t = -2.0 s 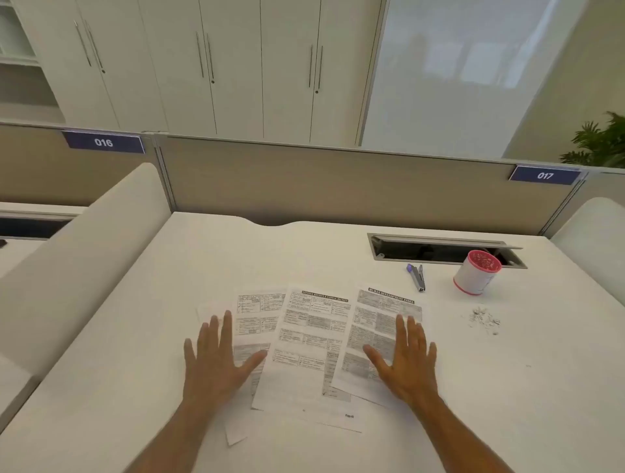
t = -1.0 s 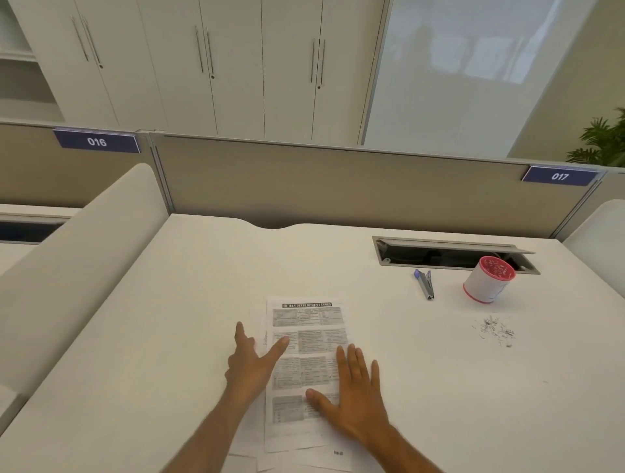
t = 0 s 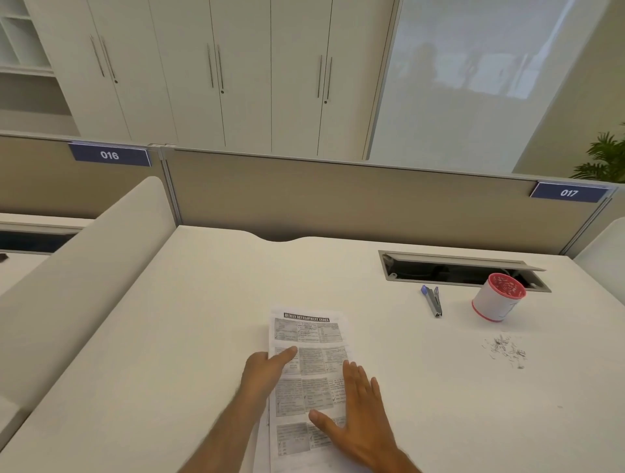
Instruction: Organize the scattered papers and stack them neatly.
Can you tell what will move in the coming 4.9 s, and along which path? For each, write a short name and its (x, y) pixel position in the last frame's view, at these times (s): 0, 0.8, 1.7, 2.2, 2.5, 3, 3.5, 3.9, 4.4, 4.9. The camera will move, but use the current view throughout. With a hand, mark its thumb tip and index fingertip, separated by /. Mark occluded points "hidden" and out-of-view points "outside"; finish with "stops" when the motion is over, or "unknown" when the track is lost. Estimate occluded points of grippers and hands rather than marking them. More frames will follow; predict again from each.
stack of printed papers: (309, 390) (340, 354) (341, 323) (344, 328) (332, 323) (317, 339) (318, 325) (340, 325) (340, 348) (340, 352)
left hand: (299, 349)/(295, 358) (308, 342)/(309, 322) (311, 296)/(302, 282) (310, 297)/(307, 287) (276, 286)/(274, 279) (256, 307)/(254, 300) (252, 319)/(246, 307) (279, 354)/(268, 334) (281, 353)/(274, 337) (281, 358)/(275, 342)
right hand: (312, 410)/(350, 358) (365, 341)/(369, 326) (377, 314)/(382, 292) (378, 320)/(383, 301) (375, 338)/(375, 327) (383, 365)/(386, 351) (367, 371)/(369, 353) (400, 354)/(400, 345) (393, 365)/(401, 348) (390, 376)/(394, 355)

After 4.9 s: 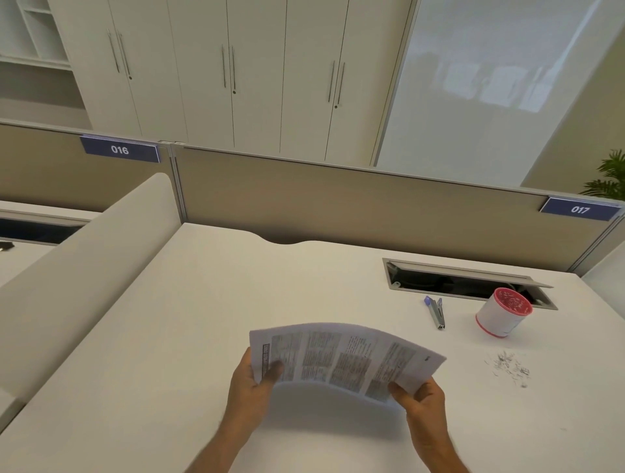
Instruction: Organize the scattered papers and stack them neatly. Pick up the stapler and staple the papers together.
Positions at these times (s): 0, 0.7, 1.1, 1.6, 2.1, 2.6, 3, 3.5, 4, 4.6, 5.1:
stack of printed papers: (340, 361) (341, 365) (353, 392) (355, 393) (352, 394) (346, 387) (335, 370) (338, 357) (339, 367) (340, 383) (351, 392)
small blue and silver stapler: (436, 312) (436, 312) (436, 312) (436, 312) (436, 312) (436, 312) (436, 312) (431, 304) (425, 315) (408, 324) (359, 286)
left hand: (279, 364)/(274, 347) (284, 350)/(288, 340) (303, 347)/(311, 344) (297, 322)/(297, 325) (301, 319)/(315, 331) (298, 314)/(302, 337) (300, 304)/(303, 327) (304, 300)/(310, 319) (303, 306)/(312, 325) (306, 315)/(311, 338) (316, 320)/(328, 336)
right hand: (389, 388)/(395, 366) (390, 374)/(423, 342) (354, 344)/(358, 313) (382, 340)/(376, 336) (386, 346)/(381, 342) (384, 339)/(379, 338) (435, 325)/(445, 326) (432, 317)/(442, 316) (417, 323)/(405, 313) (415, 303)/(379, 309) (340, 299)/(338, 282)

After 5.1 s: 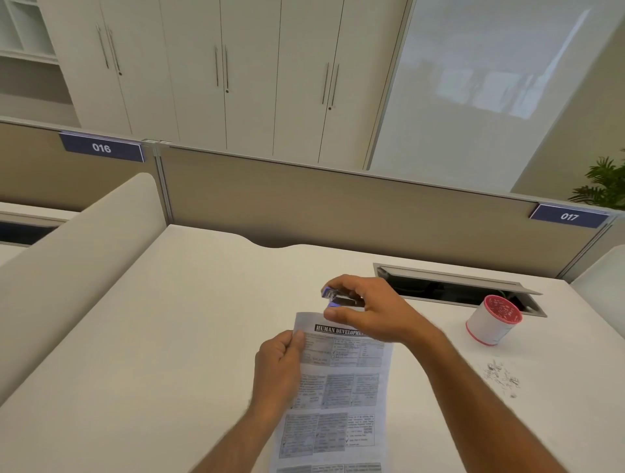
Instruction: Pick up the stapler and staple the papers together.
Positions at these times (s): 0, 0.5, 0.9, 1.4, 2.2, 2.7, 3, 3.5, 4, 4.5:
stack of printed papers: (335, 408) (336, 409) (336, 411) (338, 413) (339, 416) (342, 417) (351, 419) (348, 419) (345, 418) (337, 416)
small blue and silver stapler: (344, 298) (320, 317) (312, 322) (308, 325) stops
right hand: (324, 310)/(323, 291) (300, 334)/(300, 312) (295, 334)/(299, 324) (293, 335)/(298, 326) (292, 332)/(297, 324) (293, 332)/(299, 319) stops

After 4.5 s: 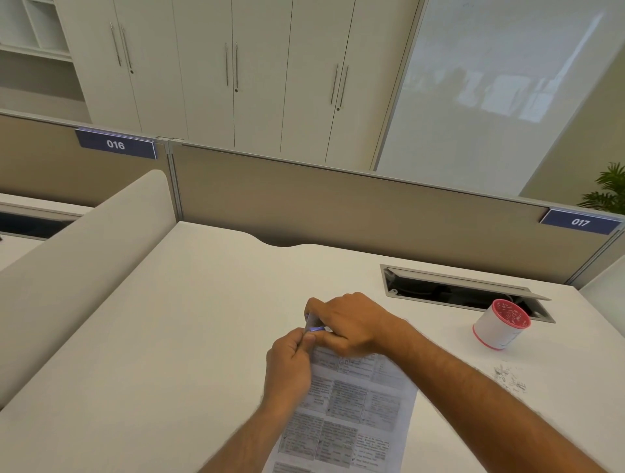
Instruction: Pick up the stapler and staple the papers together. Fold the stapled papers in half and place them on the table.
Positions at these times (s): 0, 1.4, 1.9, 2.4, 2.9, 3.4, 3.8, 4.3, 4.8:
stack of printed papers: (346, 413) (341, 391) (340, 378) (343, 381) (356, 357) (370, 316) (361, 360) (358, 358) (359, 316)
small blue and silver stapler: (319, 327) (425, 332) (423, 315) stops
left hand: (309, 329)/(325, 340) (301, 322)/(307, 344) (302, 317)/(310, 336) (305, 318)/(314, 336) (327, 307)/(309, 292) (346, 300)/(344, 296) (325, 301)/(331, 304) (318, 304)/(325, 307) (316, 301)/(323, 290)
right hand: (304, 330)/(308, 315) (422, 334)/(427, 346) (416, 314)/(429, 325) (393, 332)/(375, 337) (395, 330)/(387, 323) (348, 340)/(335, 322) (400, 291)/(422, 269) (421, 276)/(406, 272) (398, 313)/(393, 298)

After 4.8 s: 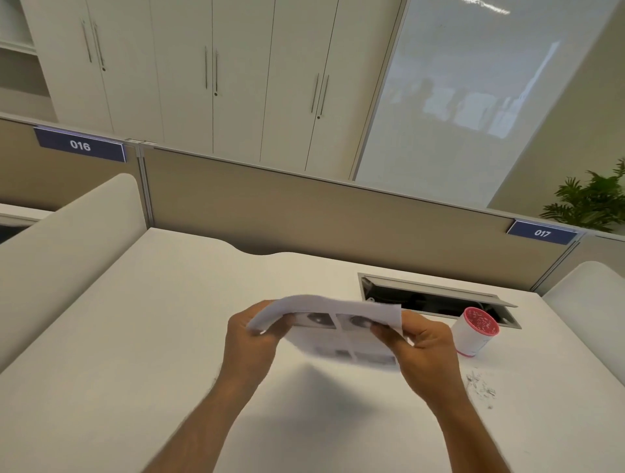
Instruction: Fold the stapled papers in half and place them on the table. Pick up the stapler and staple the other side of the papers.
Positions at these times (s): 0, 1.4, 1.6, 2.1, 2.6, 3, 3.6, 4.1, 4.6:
stack of printed papers: (334, 330) (330, 390) stops
small blue and silver stapler: (400, 327) (400, 327) (400, 328) (400, 334) (383, 407) (336, 468) (323, 469) (325, 463) (322, 468)
left hand: (290, 315)/(297, 304) (306, 439)/(299, 426) (306, 441)/(301, 426) (305, 439)/(300, 423) (303, 449)/(305, 426) (301, 462)/(313, 427) (298, 461)/(315, 431) stops
right hand: (373, 326)/(368, 311) (394, 347)/(408, 346) (394, 339)/(413, 344) (409, 339)/(413, 342) (376, 398)/(371, 393) outside/(321, 463) outside/(314, 458) (311, 463)/(313, 459) outside/(312, 456)

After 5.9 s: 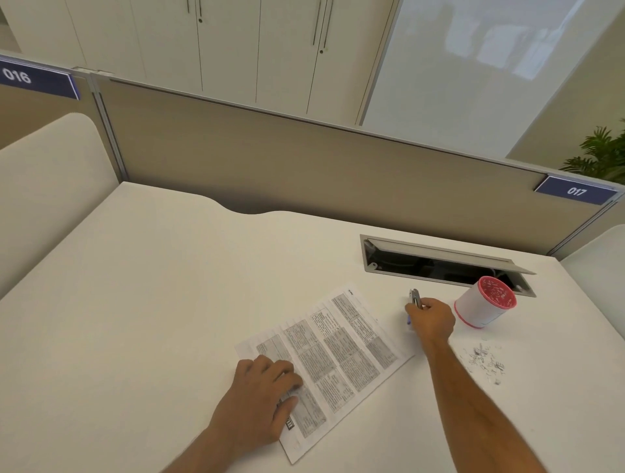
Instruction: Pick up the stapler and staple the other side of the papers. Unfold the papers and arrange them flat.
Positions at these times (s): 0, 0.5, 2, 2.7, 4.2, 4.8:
small blue and silver stapler: (415, 305) (408, 285) (413, 297) stops
right hand: (412, 303)/(410, 312) (402, 285)/(407, 294) (290, 461)/(300, 469) (403, 391)/(399, 395) (384, 367)/(408, 350) (411, 318)/(389, 326)

